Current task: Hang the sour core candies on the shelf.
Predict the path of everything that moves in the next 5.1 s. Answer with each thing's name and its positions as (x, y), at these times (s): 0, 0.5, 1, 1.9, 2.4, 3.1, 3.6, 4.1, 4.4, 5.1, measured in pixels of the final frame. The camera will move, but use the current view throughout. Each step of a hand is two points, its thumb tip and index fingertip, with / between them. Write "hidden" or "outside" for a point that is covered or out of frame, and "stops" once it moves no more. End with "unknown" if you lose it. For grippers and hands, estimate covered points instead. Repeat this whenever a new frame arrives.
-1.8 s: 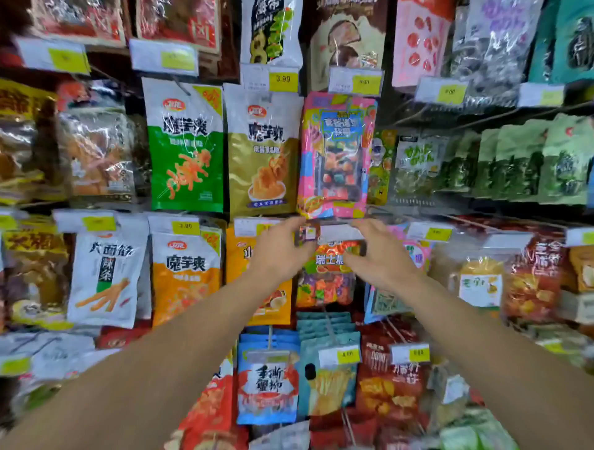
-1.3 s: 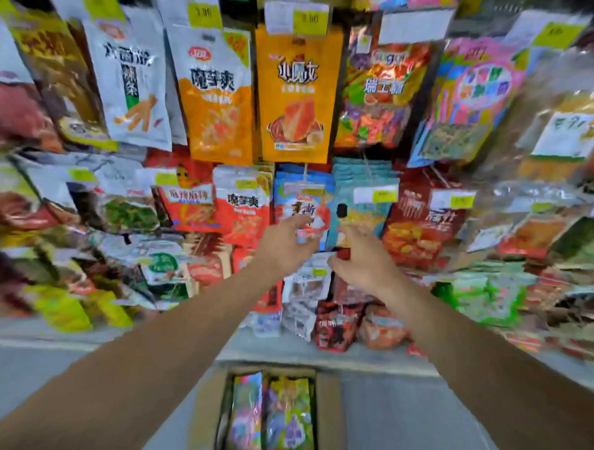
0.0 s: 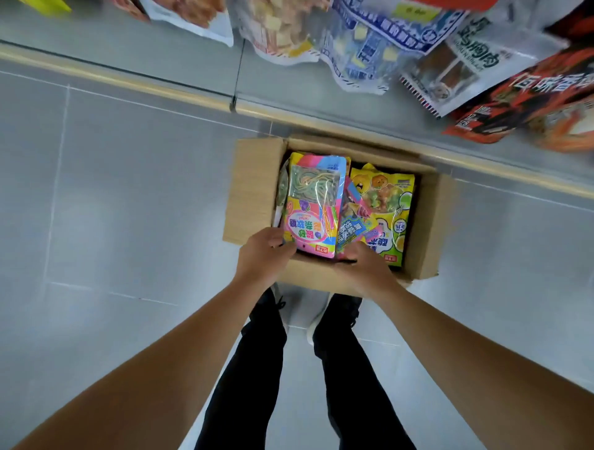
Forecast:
pink and blue bag of sour rainbow strip gummies: (314, 204) (314, 203) (337, 202) hidden hidden hidden hidden hidden hidden hidden
left hand: (293, 244)/(290, 232) (290, 229)/(284, 219) (335, 221)/(328, 181) unknown
right hand: (337, 267)/(344, 260) (323, 230)/(329, 227) (381, 218)/(373, 214) unknown

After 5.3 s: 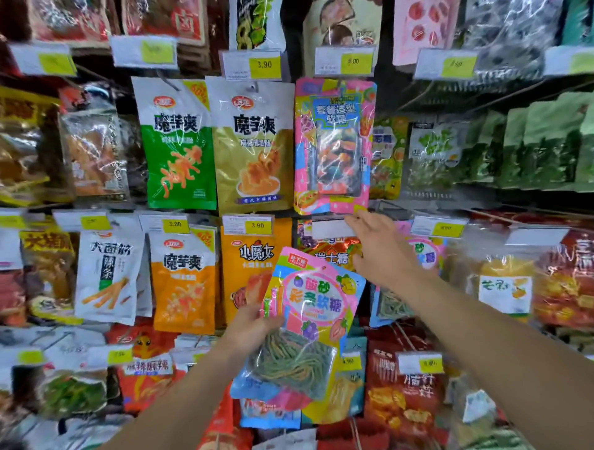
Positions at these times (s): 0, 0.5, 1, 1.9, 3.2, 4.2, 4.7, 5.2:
pink and blue bag of sour rainbow strip gummies: (300, 329) (356, 327) (414, 306) (429, 282) (436, 289) (448, 294) (437, 289) (434, 291)
left hand: (285, 319)/(288, 313) (326, 318)/(335, 319) (387, 302)/(387, 302) (406, 268)/(409, 269) (412, 269)/(406, 268) (416, 283)/(415, 285) (408, 278)/(407, 280) (408, 281)/(404, 287)
right hand: (356, 252)/(348, 211) (400, 245)/(397, 211) (451, 249)/(446, 213) (458, 220)/(443, 210) (465, 224)/(444, 208) (463, 224)/(444, 210) (461, 226)/(445, 210) (452, 281)/(463, 255)

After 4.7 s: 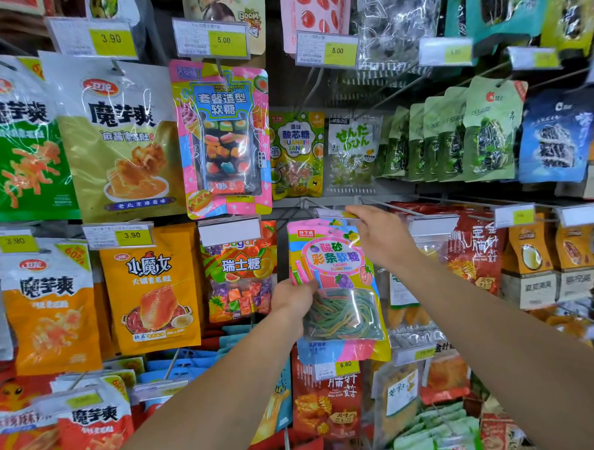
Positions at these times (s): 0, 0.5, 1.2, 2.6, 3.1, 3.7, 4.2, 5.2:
pink and blue bag of sour rainbow strip gummies: (338, 290) (336, 291) (332, 283) (331, 275) stops
left hand: (315, 280)/(315, 281) (316, 282)/(314, 289) (312, 318)/(304, 283) outside outside outside outside outside
right hand: (361, 221)/(347, 205) (359, 279)/(370, 250) (349, 310)/(361, 281) outside outside outside outside outside

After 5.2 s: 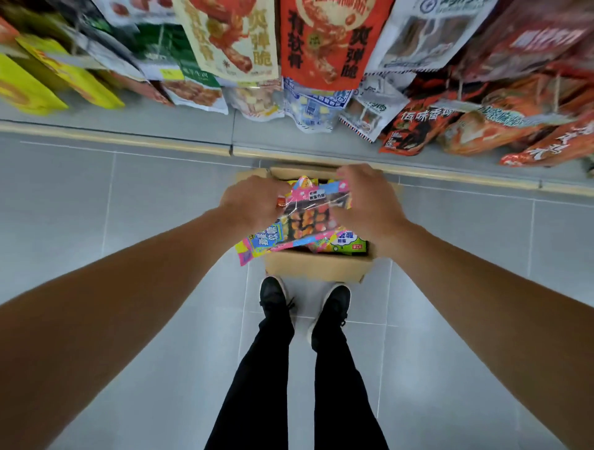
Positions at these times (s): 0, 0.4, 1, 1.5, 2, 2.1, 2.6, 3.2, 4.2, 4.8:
pink pack of set meal shaped gummies: (299, 221) (332, 214) hidden hidden hidden hidden hidden hidden hidden hidden
left hand: (283, 201)/(289, 193) (292, 120)/(295, 78) unknown
right hand: (332, 207)/(337, 175) (352, 219)/(355, 196) unknown

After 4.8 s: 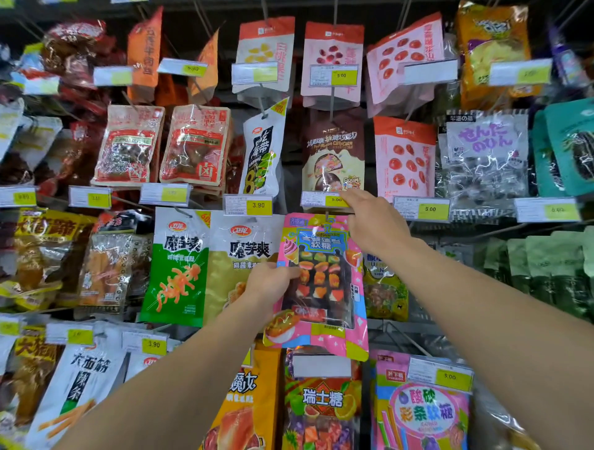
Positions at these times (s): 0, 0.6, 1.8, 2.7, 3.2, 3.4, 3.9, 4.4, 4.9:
pink pack of set meal shaped gummies: (318, 283) (321, 277) (323, 281) (306, 267) stops
left hand: (304, 273)/(298, 275) (307, 265)/(303, 266) (302, 306)/(297, 277) (295, 366)/(288, 329) outside outside unknown
right hand: (354, 215)/(341, 189) (345, 202)/(339, 188) (341, 307)/(352, 279) (330, 371)/(343, 328) outside outside unknown

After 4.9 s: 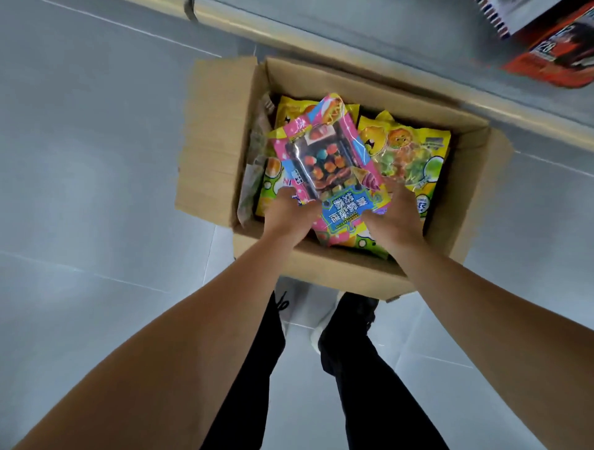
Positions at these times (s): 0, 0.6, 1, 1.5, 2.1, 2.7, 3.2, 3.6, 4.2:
pink pack of set meal shaped gummies: (329, 170) (331, 174) (395, 126) hidden hidden hidden hidden hidden hidden
left hand: (319, 202)/(303, 193) (319, 197)/(312, 187) (320, 173)/(319, 77) unknown
right hand: (361, 213)/(381, 188) (379, 197)/(379, 196) outside unknown

